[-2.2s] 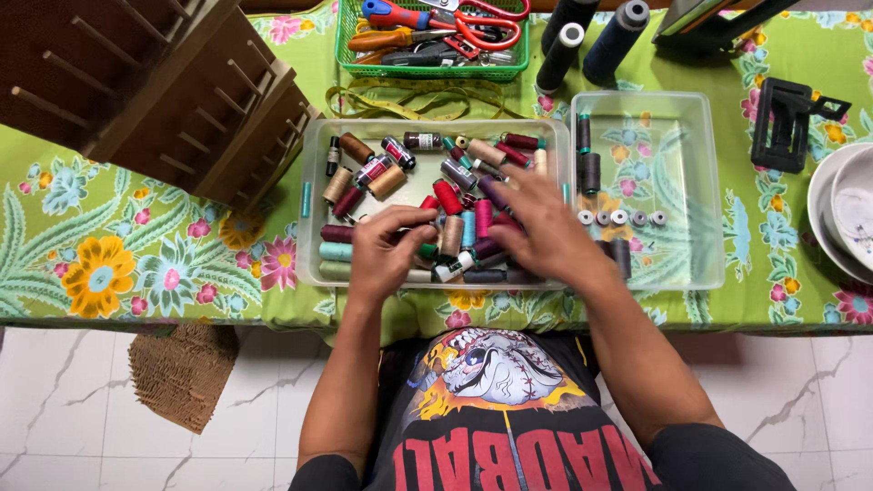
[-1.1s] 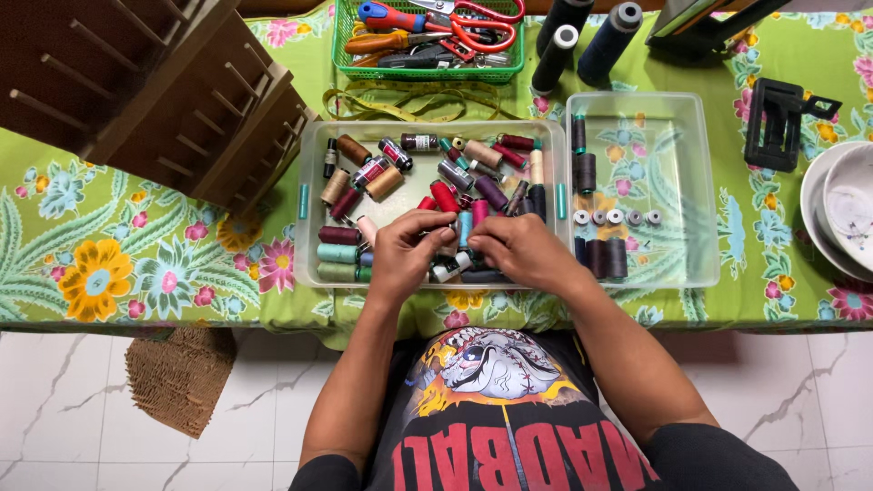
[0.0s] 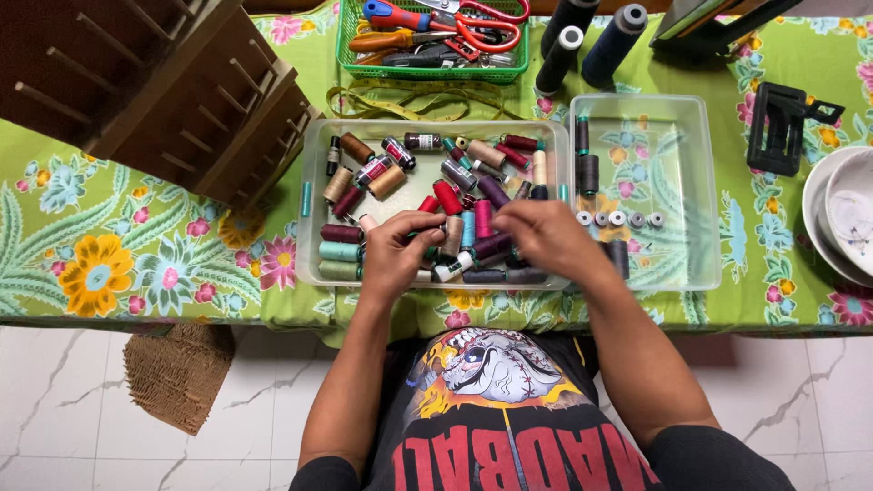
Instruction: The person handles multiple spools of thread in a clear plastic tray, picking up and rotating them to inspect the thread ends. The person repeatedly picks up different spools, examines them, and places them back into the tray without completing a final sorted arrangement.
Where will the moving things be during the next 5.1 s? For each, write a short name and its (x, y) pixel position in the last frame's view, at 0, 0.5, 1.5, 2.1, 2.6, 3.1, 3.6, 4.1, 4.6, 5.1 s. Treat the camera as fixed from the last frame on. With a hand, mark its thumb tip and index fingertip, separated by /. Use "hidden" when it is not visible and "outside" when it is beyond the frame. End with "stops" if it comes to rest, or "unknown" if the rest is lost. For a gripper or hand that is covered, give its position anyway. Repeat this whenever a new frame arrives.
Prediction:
small metal bobbin with dark thread: (445, 229) (460, 233) (462, 231) (458, 229) (444, 227) (469, 234) (439, 223) (458, 226) (448, 227) (451, 229)
left hand: (437, 233)/(441, 217) (453, 236)/(458, 222) (453, 238)/(459, 222) (451, 237)/(455, 220) (437, 233)/(439, 215) (461, 238)/(466, 222) (432, 229)/(436, 213) (450, 234)/(455, 218) (439, 232)/(443, 216) (443, 236)/(447, 218)
right hand: (499, 224)/(494, 226) (467, 254)/(457, 220) (467, 243)/(467, 234) (484, 244)/(488, 181) (494, 232)/(492, 231) (472, 255)/(466, 208) (520, 211)/(524, 206) (475, 244)/(475, 241) (492, 234)/(490, 192) (473, 256)/(470, 249)

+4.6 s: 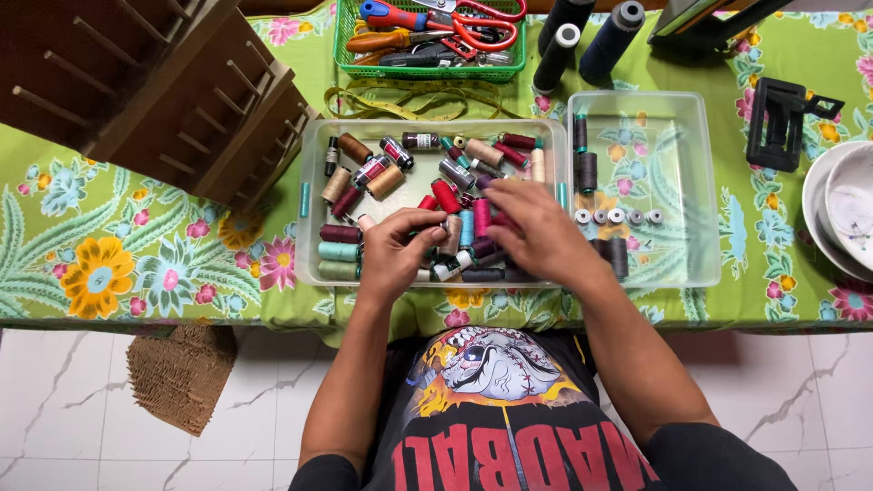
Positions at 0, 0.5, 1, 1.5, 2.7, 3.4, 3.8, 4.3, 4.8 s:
small metal bobbin with dark thread: (446, 226) (449, 228) (435, 222) (452, 227) (427, 225) (440, 221) (430, 221) (453, 230) (432, 221)
left hand: (437, 231)/(441, 215) (441, 235)/(445, 218) (430, 229)/(433, 214) (444, 233)/(447, 216) (421, 233)/(424, 216) (431, 227)/(434, 211) (422, 227)/(423, 213) (445, 236)/(449, 220) (425, 228)/(428, 212)
right hand: (490, 233)/(488, 191) (471, 255)/(468, 248) (510, 223)/(515, 200) (464, 252)/(469, 247) (508, 223)/(512, 219) (486, 237)/(483, 233) (503, 232)/(502, 188) (479, 231)/(479, 225) (516, 229)/(516, 225)

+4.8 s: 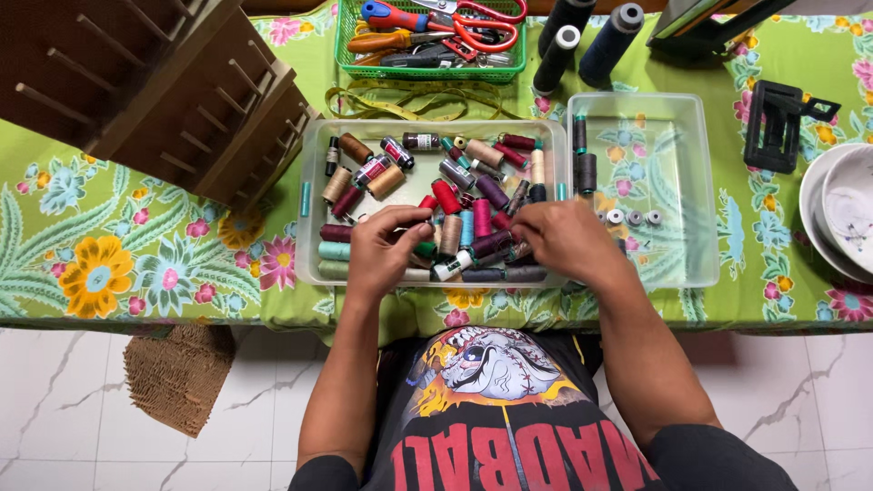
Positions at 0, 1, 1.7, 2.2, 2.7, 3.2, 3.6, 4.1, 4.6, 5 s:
small metal bobbin with dark thread: (432, 221) (439, 225) (434, 223) (442, 226) (469, 235) (425, 221) (462, 231) (439, 223) (449, 233) (441, 228)
left hand: (426, 228)/(428, 212) (434, 233)/(436, 216) (430, 230)/(432, 213) (436, 232)/(438, 214) (462, 243)/(466, 226) (422, 227)/(425, 210) (455, 239)/(459, 223) (433, 233)/(435, 216) (441, 239)/(445, 221) (435, 234)/(438, 217)
right hand: (516, 229)/(516, 225) (501, 234)/(500, 187) (503, 230)/(504, 194) (486, 245)/(488, 243) (467, 263)/(462, 209) (517, 226)/(521, 222) (471, 248)/(472, 241) (501, 234)/(501, 189) (483, 236)/(481, 233) (500, 242)/(499, 194)

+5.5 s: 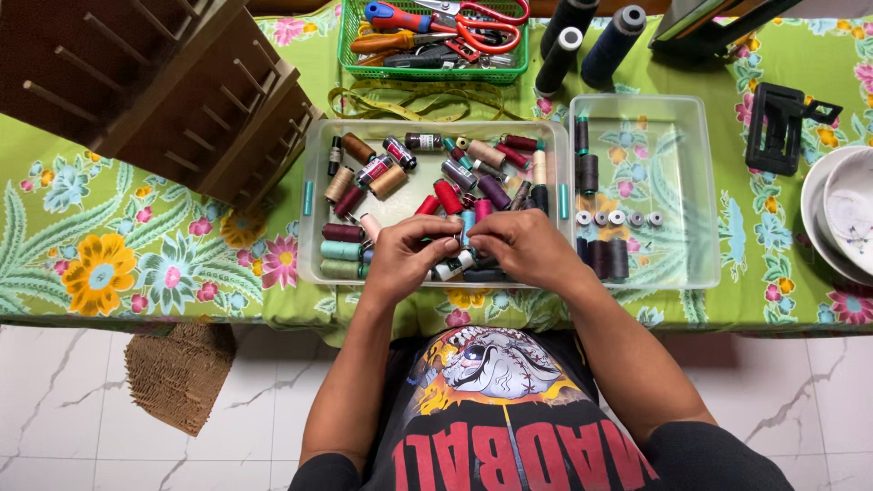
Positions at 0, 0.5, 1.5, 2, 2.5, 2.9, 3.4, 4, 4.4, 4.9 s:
right hand: (473, 240)/(470, 235) (480, 236)/(475, 231) (480, 231)/(472, 228) (482, 230)/(474, 228) (474, 244)/(471, 239) (470, 247)/(469, 240) (484, 237)/(483, 230) (478, 238)/(477, 231) (474, 248)/(474, 241) (482, 224)/(483, 215)

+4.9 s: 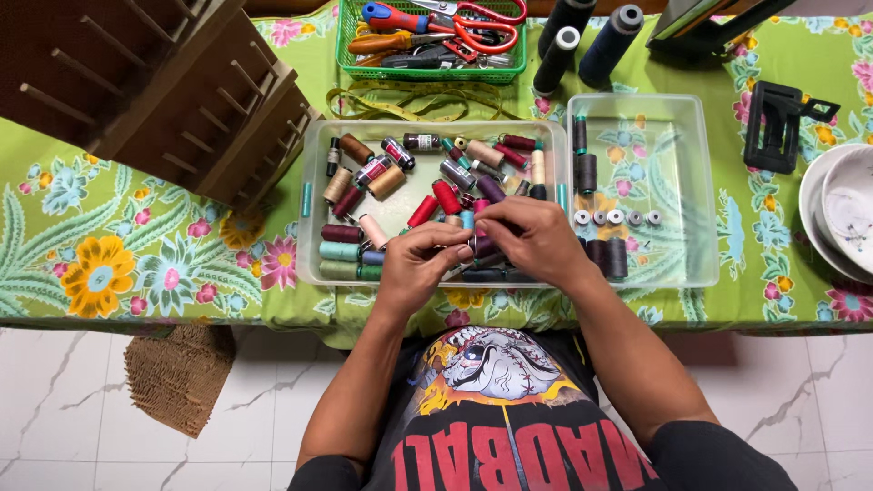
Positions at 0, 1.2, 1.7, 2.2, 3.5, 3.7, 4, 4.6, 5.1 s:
small metal bobbin with dark thread: (472, 243) (464, 232) (463, 229) (460, 229) (468, 236) (476, 246) (463, 229) stops
right hand: (481, 225)/(482, 216) (477, 260)/(477, 254) (473, 258)/(477, 253) (472, 250)/(477, 246) (478, 257)/(481, 252) (482, 234)/(485, 229) (472, 250)/(474, 243) stops

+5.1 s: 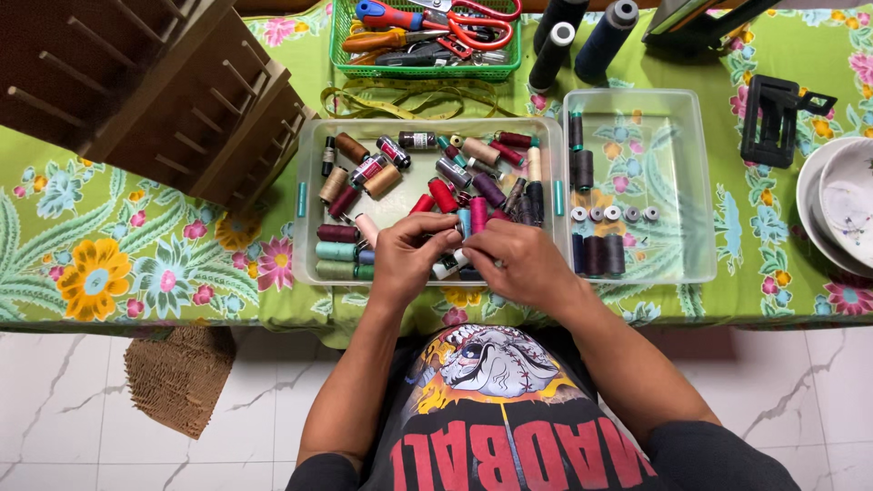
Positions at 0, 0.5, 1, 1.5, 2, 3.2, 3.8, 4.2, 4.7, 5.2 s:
right hand: (468, 254)/(470, 247) (470, 256)/(474, 249) (470, 253)/(473, 248) (468, 251)/(473, 247) (471, 253)/(474, 247) (472, 230)/(476, 226) (467, 246)/(473, 241) (468, 234)/(472, 230) stops

